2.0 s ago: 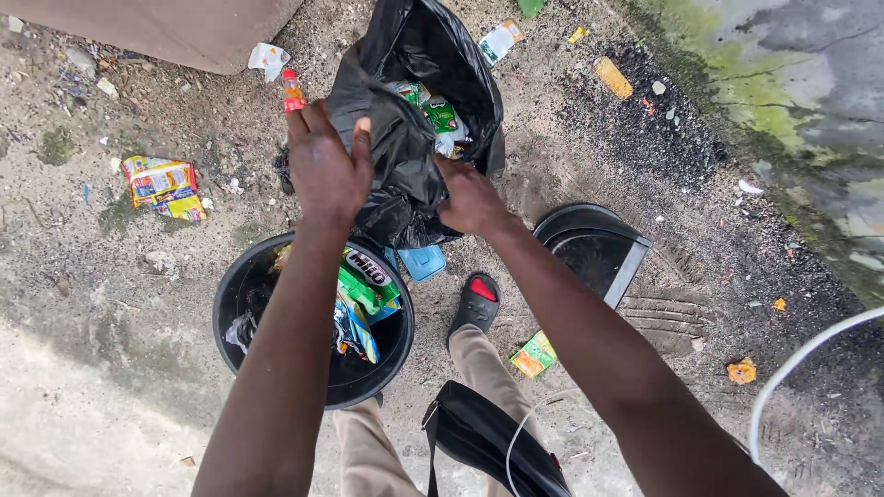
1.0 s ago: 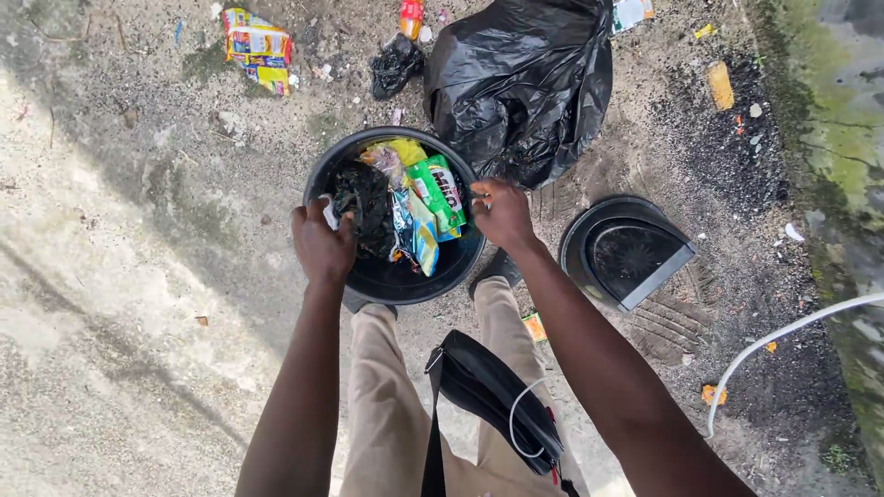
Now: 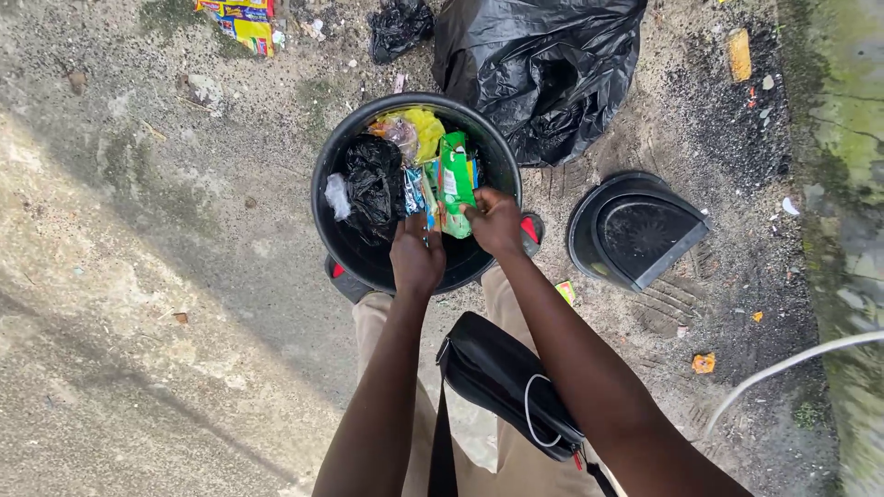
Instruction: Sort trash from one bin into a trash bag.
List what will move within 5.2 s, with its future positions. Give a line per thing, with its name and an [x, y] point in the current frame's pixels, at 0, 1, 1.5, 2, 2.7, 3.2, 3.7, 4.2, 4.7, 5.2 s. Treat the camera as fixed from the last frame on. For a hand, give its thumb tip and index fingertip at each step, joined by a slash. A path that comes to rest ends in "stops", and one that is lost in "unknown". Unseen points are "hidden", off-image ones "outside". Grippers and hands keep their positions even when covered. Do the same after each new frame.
large black trash bag: [539, 72] [539, 72] [550, 26] [549, 49] [557, 39] [554, 42] [540, 63] stops
green Milo packet: [456, 179] [635, 164] [659, 121] [636, 104] [596, 76] [596, 76] hidden hidden hidden hidden
yellow and blue milk pouch: [431, 196] [431, 196] [431, 196] [431, 196] [431, 196] [431, 196] [431, 196] [449, 196] [457, 202] [483, 206]
left hand: [436, 229]/[424, 216] [570, 159]/[570, 153] [532, 115]/[529, 94] [528, 144]/[527, 133] [492, 114]/[474, 28] [512, 126]/[498, 76] [534, 213]/[533, 168] [413, 258]/[407, 247] [444, 223]/[406, 196] [459, 216]/[458, 211]
right hand: [461, 210]/[464, 206] [622, 188]/[608, 174] [615, 146]/[615, 147] [525, 111]/[533, 106] [626, 110]/[628, 100] [594, 130]/[588, 127] [548, 156]/[542, 158] [434, 240]/[459, 213] [502, 200]/[498, 196] [505, 208]/[500, 190]

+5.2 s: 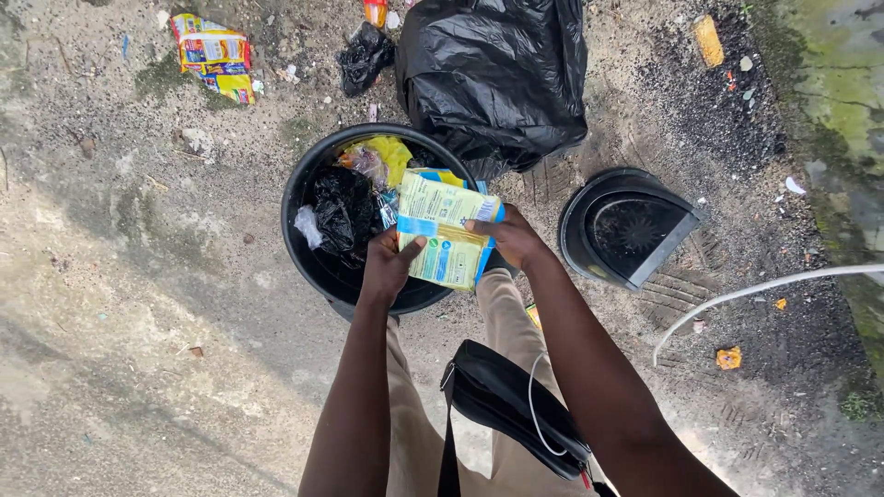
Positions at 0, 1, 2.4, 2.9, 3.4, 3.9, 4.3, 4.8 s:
large black trash bag: [490, 79] [503, 53] [514, 93] [487, 89] [489, 65] [500, 87] stops
yellow and blue milk pouch: [446, 228] [631, 142] [495, 147] [479, 105] [479, 105] hidden hidden hidden
small black plastic bag: [343, 210] [343, 210] [343, 210] [343, 210] [343, 210] [343, 210] [343, 210] [372, 229]
left hand: [424, 239]/[425, 233] [513, 114]/[510, 94] [437, 167]/[429, 185] [338, 144]/[352, 153] [381, 145]/[381, 162] [321, 182]/[330, 194] [336, 275]/[342, 280] [368, 281]/[347, 267]
right hand: [468, 227]/[465, 210] [641, 158]/[648, 151] [483, 123]/[479, 95] [482, 180]/[489, 142] [495, 182]/[503, 158] [514, 176]/[536, 179] [436, 226]/[442, 219] [394, 244]/[392, 233]

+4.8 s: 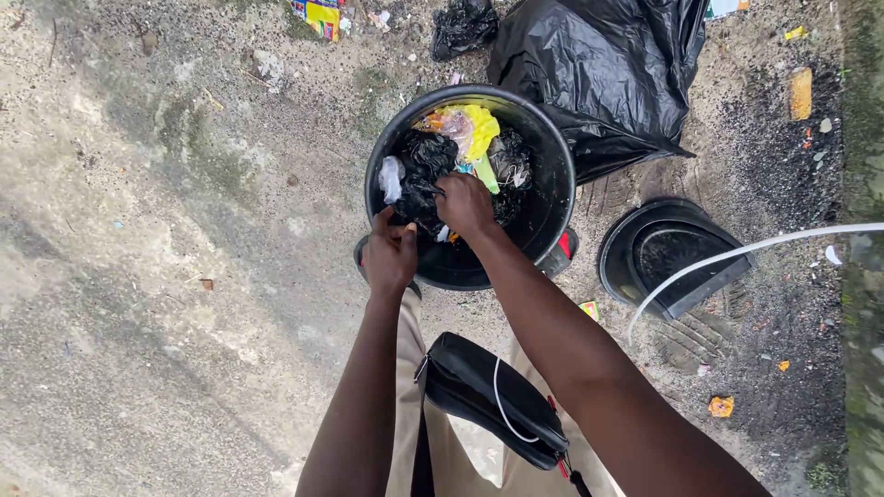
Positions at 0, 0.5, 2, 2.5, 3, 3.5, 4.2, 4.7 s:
large black trash bag: [597, 79] [597, 79] [597, 79] [597, 79] [597, 79] [597, 79] [598, 26] [585, 30]
small black plastic bag: [423, 177] [446, 199] [454, 225] [476, 238] [557, 206] [630, 231] [623, 144] hidden
left hand: [412, 227]/[391, 208] [438, 199]/[422, 203] [458, 219]/[447, 246] [472, 248]/[467, 245] [558, 270]/[565, 252] [597, 175]/[598, 145] [509, 81]/[508, 77] [479, 76]/[493, 74]
right hand: [438, 199]/[439, 187] [468, 240]/[470, 228] [471, 267]/[464, 253] [500, 261]/[495, 247] [553, 238]/[558, 219] [624, 241]/[633, 222] [610, 151]/[612, 135] [558, 40]/[555, 39]

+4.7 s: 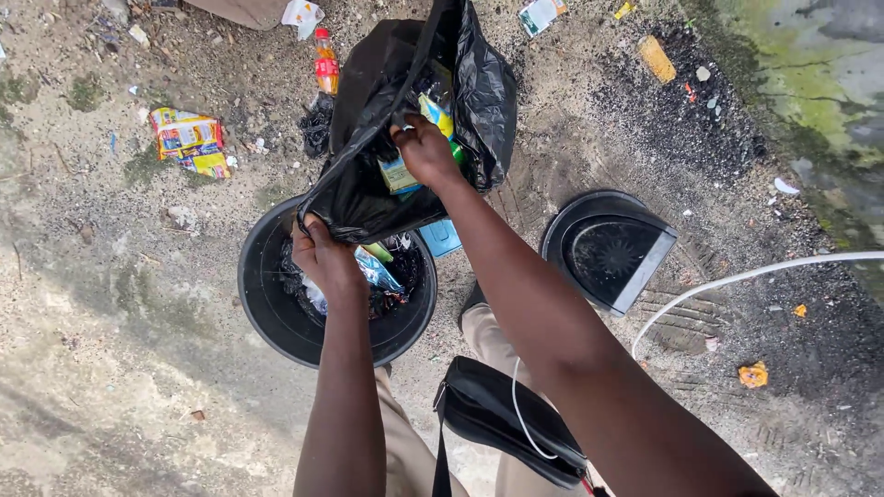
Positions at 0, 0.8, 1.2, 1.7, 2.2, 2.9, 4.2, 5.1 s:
large black trash bag: [412, 121] [401, 127] [389, 143] [371, 155] [365, 163] [317, 127] stops
bunch of blue foil wrapper and black and clear plastic: [377, 271] [377, 271] [377, 271] [377, 271] [377, 271] [381, 269] [321, 306] [360, 270]
left hand: [309, 215]/[325, 205] [301, 194]/[320, 208] [304, 195]/[302, 210] [281, 197]/[273, 220] [271, 203]/[267, 217] [297, 243]/[295, 265] [325, 313]/[320, 320] [350, 291]/[345, 298]
right hand: [399, 134]/[403, 129] [443, 213]/[445, 186] [437, 216]/[433, 200] [427, 241]/[419, 230] [415, 266]/[407, 259] [395, 318]/[395, 295] [363, 251]/[356, 230] [418, 243]/[414, 224]

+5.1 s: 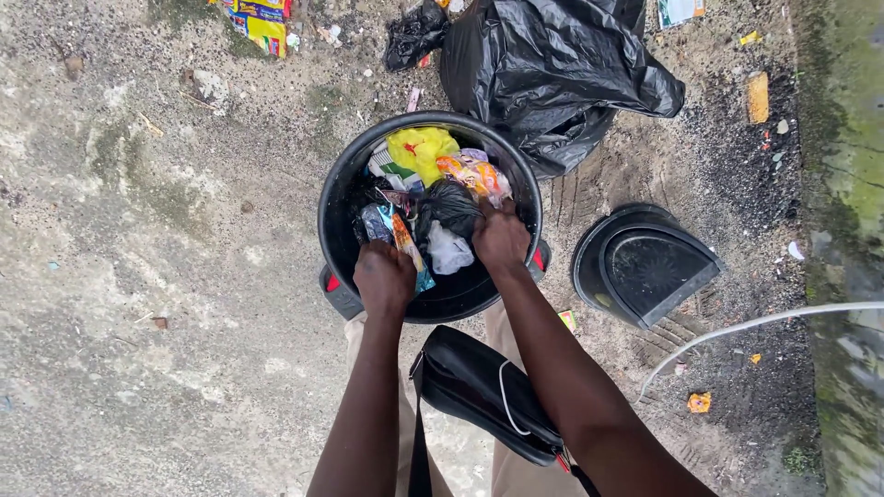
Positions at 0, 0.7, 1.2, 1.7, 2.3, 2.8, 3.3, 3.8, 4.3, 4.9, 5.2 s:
large black trash bag: [552, 76] [552, 76] [552, 76] [552, 76] [617, 36] [592, 40] [554, 30] [610, 22] [564, 30] [609, 19] [609, 16]
bunch of blue foil wrapper and black and clear plastic: [421, 235] [455, 221] [531, 203] [676, 198] [773, 208] [794, 165] [699, 88] [555, 51] [556, 58] stops
left hand: [400, 254]/[392, 258] [446, 238]/[439, 242] [503, 244]/[497, 220] [633, 264]/[628, 210] [643, 131]/[669, 87] [535, 82]/[524, 94] [404, 88]/[404, 78] [509, 100]/[471, 97] [452, 53]/[456, 95] [482, 10]/[470, 88] [503, 22]/[469, 66]
right hand: [480, 223]/[481, 201] [493, 230]/[488, 213] [509, 236]/[520, 221] [570, 224]/[576, 210] [682, 228]/[691, 218] [677, 191]/[679, 170] [627, 126]/[623, 105] [524, 78]/[520, 77] [566, 57]/[658, 10] [649, 81]/[738, 53] [640, 79]/[687, 52]

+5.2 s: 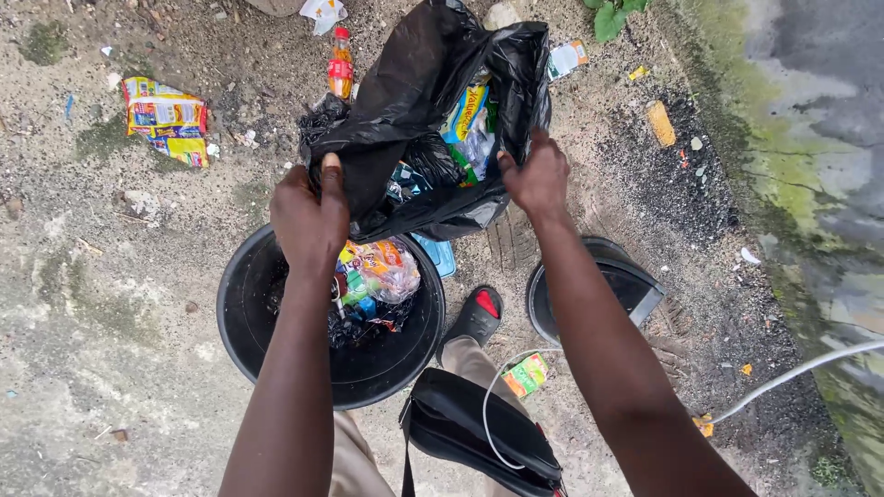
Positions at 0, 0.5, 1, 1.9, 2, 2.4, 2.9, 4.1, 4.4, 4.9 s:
large black trash bag: [435, 127] [436, 119] [417, 115] [385, 136] [385, 136] [394, 143] [405, 149] [404, 122] [403, 127] [398, 131]
clear and orange bread wrapper: [384, 268] [384, 268] [384, 268] [384, 268] [384, 268] [384, 268] [358, 263] [452, 180] [437, 165] [421, 94]
left hand: [332, 158]/[318, 194] [289, 182]/[283, 187] [284, 174]/[282, 174] [314, 155]/[270, 163] [306, 145]/[269, 174] [334, 206]/[284, 164] [294, 201]/[280, 171] [311, 216]/[339, 183] [312, 196]/[284, 132] [328, 195]/[281, 146]
right hand: [505, 158]/[541, 127] [377, 119]/[393, 68] [444, 134]/[433, 97] [443, 201]/[445, 190] [451, 215]/[450, 203] [440, 285]/[450, 283] [378, 309]/[370, 276] [474, 222]/[494, 180] [457, 200]/[481, 152] [400, 225]/[423, 191]

